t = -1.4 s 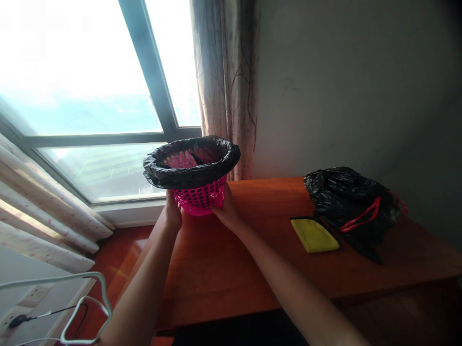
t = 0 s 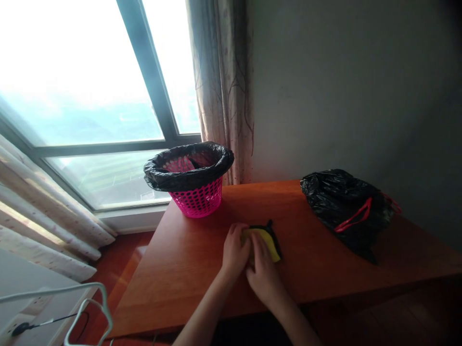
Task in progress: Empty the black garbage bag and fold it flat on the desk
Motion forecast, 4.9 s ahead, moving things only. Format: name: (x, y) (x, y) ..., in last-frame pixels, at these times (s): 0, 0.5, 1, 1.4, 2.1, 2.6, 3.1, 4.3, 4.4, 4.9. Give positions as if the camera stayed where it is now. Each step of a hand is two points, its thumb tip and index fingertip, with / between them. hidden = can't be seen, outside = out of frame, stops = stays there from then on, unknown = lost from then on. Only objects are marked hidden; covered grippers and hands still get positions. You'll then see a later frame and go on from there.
folded yellow cloth: (264, 242) (234, 250) (184, 243) (172, 242) (176, 239) stops
black garbage bag with red drawstring: (345, 208) (345, 208) (345, 208) (345, 208) (345, 208) (345, 208) (342, 206) (261, 223) (260, 222) (265, 218)
left hand: (245, 237)/(248, 229) (261, 254)/(256, 235) (208, 240)/(206, 226) (204, 236)/(204, 221) (231, 205)/(223, 191) (225, 210)/(223, 203) (224, 218)/(226, 216) (221, 225)/(227, 222) (219, 223)/(225, 220) (241, 213)/(246, 203)
right hand: (254, 258)/(253, 233) (279, 248)/(273, 235) (273, 251)/(263, 241) (273, 251)/(263, 242) (274, 251)/(263, 244) (274, 250)/(266, 241) (369, 191)/(363, 182) (284, 209)/(280, 204) (285, 210)/(282, 209) (284, 221)/(281, 218)

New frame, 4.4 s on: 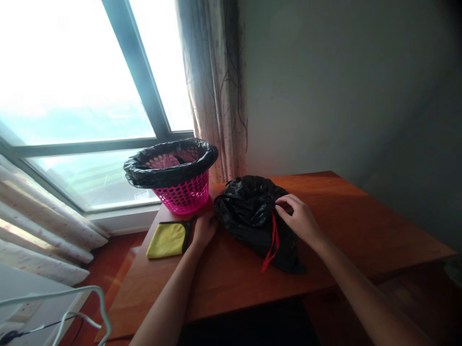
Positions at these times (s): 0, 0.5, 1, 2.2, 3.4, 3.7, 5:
left hand: (214, 221)/(220, 218) (235, 211)/(240, 200) (258, 228)/(261, 220) (256, 232)/(264, 223) (247, 228)/(257, 226) (261, 233)/(265, 235) (267, 273)/(274, 266)
right hand: (279, 206)/(276, 205) (278, 217)/(274, 214) (280, 237)/(269, 237) (276, 230)/(273, 211) (283, 219)/(275, 212) (279, 217)/(278, 218) (297, 235)/(289, 237)

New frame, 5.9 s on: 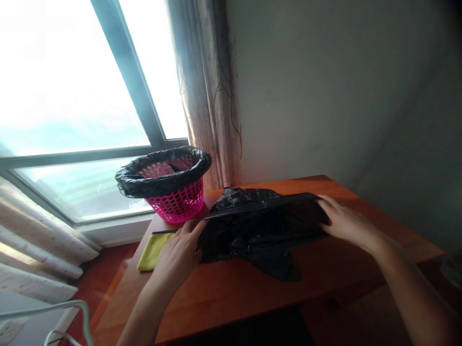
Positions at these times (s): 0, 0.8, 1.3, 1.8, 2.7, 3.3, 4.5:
black garbage bag with red drawstring: (260, 229) (258, 228) (250, 225) (252, 233) (250, 227) (259, 236) (262, 241)
left hand: (194, 245)/(208, 220) (271, 235)/(268, 222) (267, 249)/(266, 244) (279, 292)/(272, 282) (264, 269)/(267, 259) (267, 273)/(270, 270) (268, 290)/(266, 289)
right hand: (323, 219)/(312, 200) (257, 207)/(245, 200) (233, 210)/(229, 206) unknown

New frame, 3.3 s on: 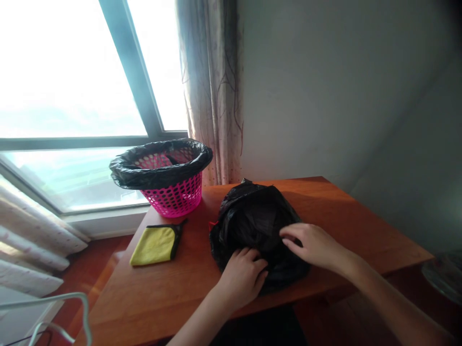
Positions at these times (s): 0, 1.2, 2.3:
left hand: (265, 272)/(268, 269) (266, 289)/(263, 287) (259, 271)/(255, 270)
right hand: (285, 242)/(279, 239) (239, 196)/(240, 195) (252, 201)/(243, 195)

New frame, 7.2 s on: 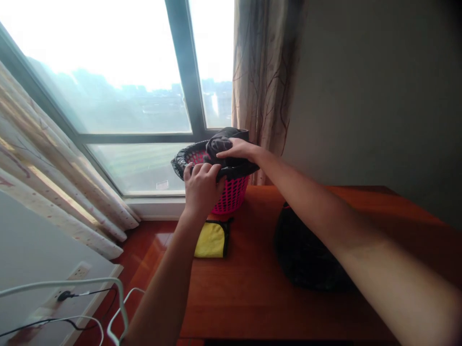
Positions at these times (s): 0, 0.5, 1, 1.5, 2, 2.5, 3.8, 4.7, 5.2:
black garbage bag with red drawstring: (307, 252) (307, 252) (307, 252) (307, 252) (321, 240) (322, 234) (312, 232) (288, 210) (305, 209)
dark gray garment: (225, 145) (223, 155) stops
left hand: (225, 177)/(223, 169) (217, 167)/(216, 161) (209, 173)/(207, 165) (261, 219)/(262, 210) (286, 246)/(276, 227) (301, 285)/(295, 267) (292, 277)/(292, 277) (296, 275)/(284, 270) (268, 258)/(258, 253)
right hand: (217, 156)/(220, 150) (254, 144)/(256, 147) (261, 156)/(261, 158) (338, 197)/(335, 194) (374, 244)/(369, 234) (374, 227)/(366, 216) (363, 261)/(359, 243) (337, 222)/(329, 217) (375, 220)/(367, 216)

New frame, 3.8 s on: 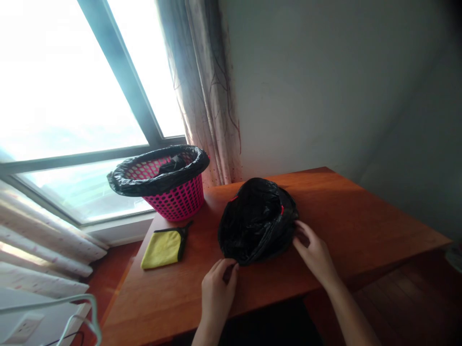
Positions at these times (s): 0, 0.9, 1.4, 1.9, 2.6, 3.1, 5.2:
black garbage bag with red drawstring: (258, 221) (237, 206) (246, 202) (259, 218) (259, 221) (257, 214) (290, 184)
left hand: (236, 265)/(238, 265) (235, 263)/(229, 261) (208, 254)/(204, 252) (200, 266)/(195, 260) (202, 267)/(200, 262) (198, 263)/(195, 257) (213, 218)/(208, 213)
right hand: (292, 236)/(293, 221) (263, 208)/(263, 205) (291, 200)/(289, 198) (321, 225)/(316, 223) (307, 212)/(304, 217) (331, 204)/(331, 205) (374, 205)/(377, 201)

